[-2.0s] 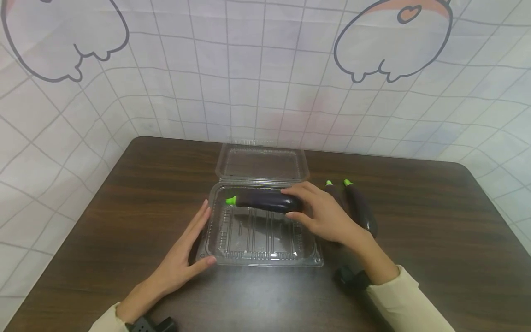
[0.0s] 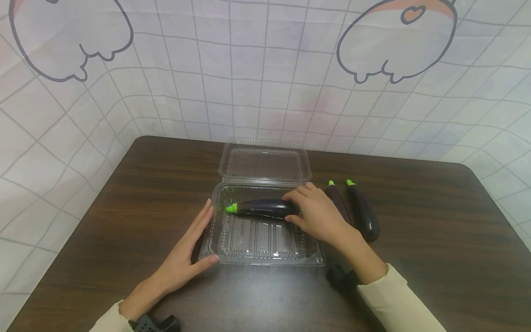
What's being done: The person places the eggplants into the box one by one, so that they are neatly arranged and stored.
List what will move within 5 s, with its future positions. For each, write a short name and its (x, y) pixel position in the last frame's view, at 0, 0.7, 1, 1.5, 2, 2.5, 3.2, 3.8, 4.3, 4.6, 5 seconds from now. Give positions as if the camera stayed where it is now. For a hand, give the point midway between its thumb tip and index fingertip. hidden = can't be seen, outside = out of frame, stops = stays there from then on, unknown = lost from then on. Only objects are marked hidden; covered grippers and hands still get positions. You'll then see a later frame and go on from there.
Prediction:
right hand: (284, 208) (284, 206) (285, 206) (289, 201) (307, 197) (339, 199) (364, 209) (365, 211) stops

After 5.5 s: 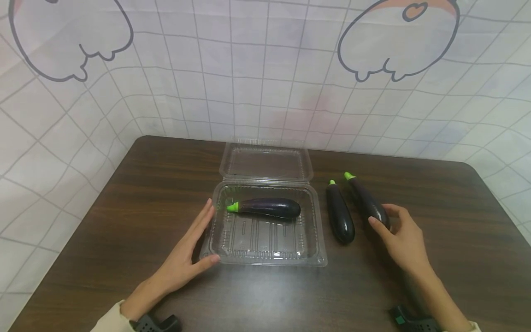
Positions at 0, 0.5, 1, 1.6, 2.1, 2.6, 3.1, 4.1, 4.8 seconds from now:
dark purple eggplant with green stem: (368, 203) (373, 193) (370, 184) (349, 175) (328, 175) (310, 181) (289, 186) (266, 209) (262, 219)
right hand: (373, 210) (378, 203) (375, 195) (357, 189) (340, 189) (325, 191) (308, 195) (284, 212) (277, 219)

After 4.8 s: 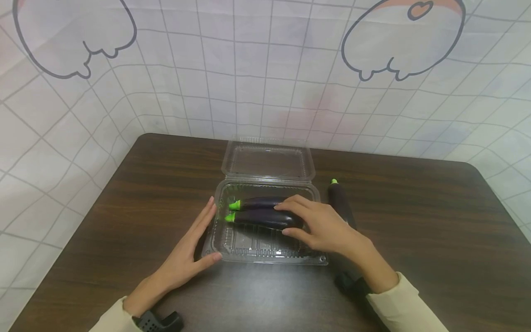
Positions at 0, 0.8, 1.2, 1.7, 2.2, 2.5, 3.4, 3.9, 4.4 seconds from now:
right hand: (279, 218) (277, 218) (279, 220) (280, 220) (280, 220) (281, 220) (283, 218) (301, 209) (323, 204)

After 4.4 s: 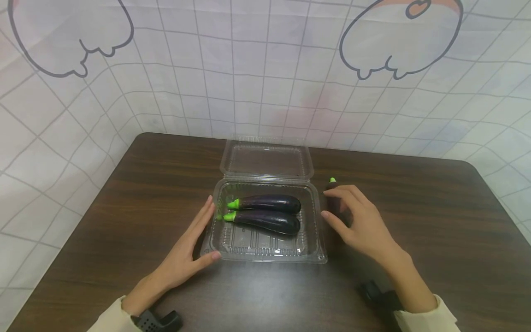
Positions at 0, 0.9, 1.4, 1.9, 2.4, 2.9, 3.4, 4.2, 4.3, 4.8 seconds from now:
dark purple eggplant with green stem: (335, 203) (335, 203) (335, 203) (335, 203) (337, 212) (339, 213) (340, 212) (348, 203) (349, 202) (332, 203)
right hand: (322, 203) (347, 205) (348, 208) (342, 212) (339, 215) (340, 215) (342, 214) (350, 206) (351, 204) (339, 202)

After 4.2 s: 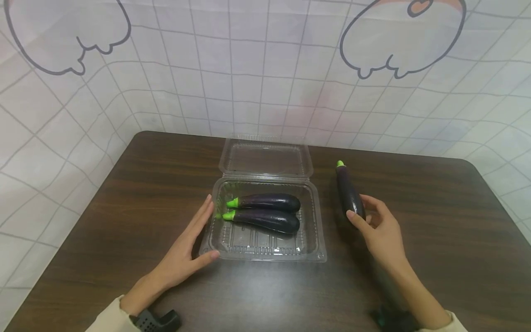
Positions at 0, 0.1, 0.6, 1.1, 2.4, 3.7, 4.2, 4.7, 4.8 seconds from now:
dark purple eggplant with green stem: (349, 193) (350, 190) (334, 184) (312, 188) (261, 232) (259, 235) stops
right hand: (350, 203) (351, 202) (340, 199) (322, 203) (278, 235) (274, 234) (276, 233) (276, 232) (279, 225)

